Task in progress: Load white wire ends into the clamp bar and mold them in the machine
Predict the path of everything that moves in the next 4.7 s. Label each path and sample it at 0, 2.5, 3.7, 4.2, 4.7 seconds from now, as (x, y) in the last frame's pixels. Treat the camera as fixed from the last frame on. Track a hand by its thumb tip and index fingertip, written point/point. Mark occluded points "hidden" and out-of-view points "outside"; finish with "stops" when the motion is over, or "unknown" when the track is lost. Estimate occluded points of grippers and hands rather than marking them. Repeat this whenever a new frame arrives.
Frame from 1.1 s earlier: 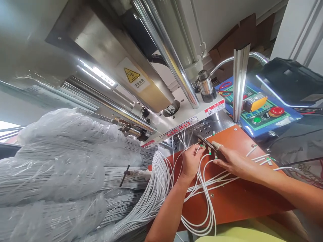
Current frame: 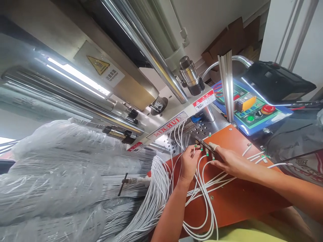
metal clamp bar: (208, 148) (213, 156) stops
bunch of white wires: (177, 139) (175, 138) (175, 145) (180, 150) (111, 169)
left hand: (199, 150)/(199, 148) (178, 135)/(180, 139) (179, 132)/(181, 135) (193, 140)/(191, 149) (116, 162)/(111, 168)

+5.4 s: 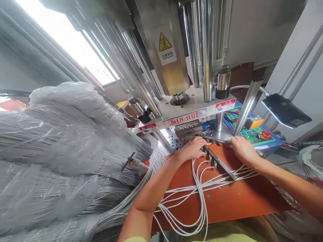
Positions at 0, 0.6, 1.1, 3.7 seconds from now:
metal clamp bar: (220, 162) (218, 166) (207, 153) hidden
bunch of white wires: (198, 177) (196, 182) (196, 179) (189, 150)
left hand: (204, 153)/(209, 146) (200, 158)/(204, 152) (195, 152)/(199, 146) (175, 136)/(182, 128)
right hand: (232, 145)/(232, 145) (227, 152)/(224, 148) (216, 161)/(209, 149) (199, 128)/(192, 123)

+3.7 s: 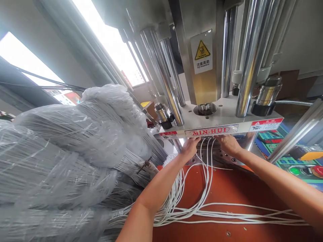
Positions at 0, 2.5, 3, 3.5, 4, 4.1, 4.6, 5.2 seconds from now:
bunch of white wires: (237, 215) (237, 215) (237, 215) (237, 215) (257, 216) (263, 218) (275, 225) (264, 241)

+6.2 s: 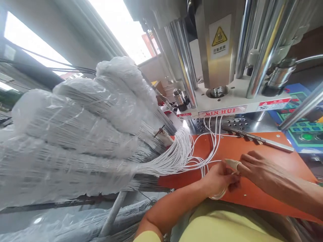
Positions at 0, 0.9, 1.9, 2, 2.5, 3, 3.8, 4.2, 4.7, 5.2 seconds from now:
metal clamp bar: (260, 139) (252, 135) (246, 144) (246, 144) (244, 144) (246, 144) (244, 144) stops
bunch of white wires: (220, 193) (215, 189) (217, 185) (217, 184) (218, 185) (218, 185) (217, 178) (217, 179) (219, 182) (219, 182)
left hand: (246, 177)/(243, 174) (240, 156)/(236, 158) (250, 157)/(242, 157) (251, 156)/(243, 156) (250, 157)/(243, 156) (251, 155)/(243, 155) (234, 138)/(235, 136) (234, 138)/(236, 143) (241, 150)/(246, 151) (240, 151)/(246, 152)
right hand: (239, 176)/(236, 176) (265, 138)/(258, 135) (251, 155)/(243, 147) (250, 156)/(242, 148) (250, 157)/(245, 151) (250, 157)/(244, 145) (246, 155)/(243, 146) (246, 155)/(243, 146) (246, 155)/(244, 147) (247, 154)/(245, 143)

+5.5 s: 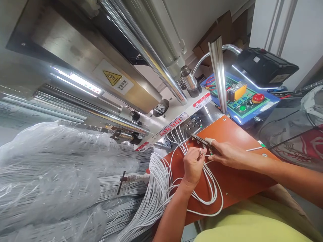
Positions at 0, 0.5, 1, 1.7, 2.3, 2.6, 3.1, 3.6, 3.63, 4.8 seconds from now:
bunch of white wires: (212, 186) (207, 188) (207, 188) (208, 188) (208, 188) (208, 189) (209, 190) (206, 190) stops
left hand: (204, 154)/(208, 152) (192, 146)/(194, 142) (198, 148)/(198, 146) (197, 149)/(200, 149) (196, 149)/(201, 150) (196, 150)/(201, 150) (198, 148)/(198, 145) (182, 146)/(183, 141) (184, 146)/(185, 141) (193, 145)/(196, 145)

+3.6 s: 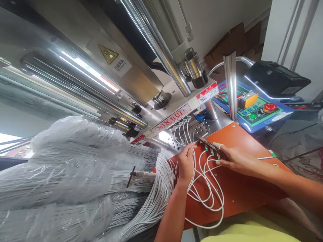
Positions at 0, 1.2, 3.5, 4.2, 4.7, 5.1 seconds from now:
metal clamp bar: hidden hidden hidden hidden (217, 127) (223, 136)
metal clamp bar: (213, 148) (211, 148) (221, 156) stops
bunch of white wires: (184, 133) (184, 133) hidden (198, 142) hidden hidden
bunch of white wires: (212, 191) (210, 191) (202, 183) stops
left hand: (192, 148)/(193, 143) (200, 148)/(203, 148) unknown

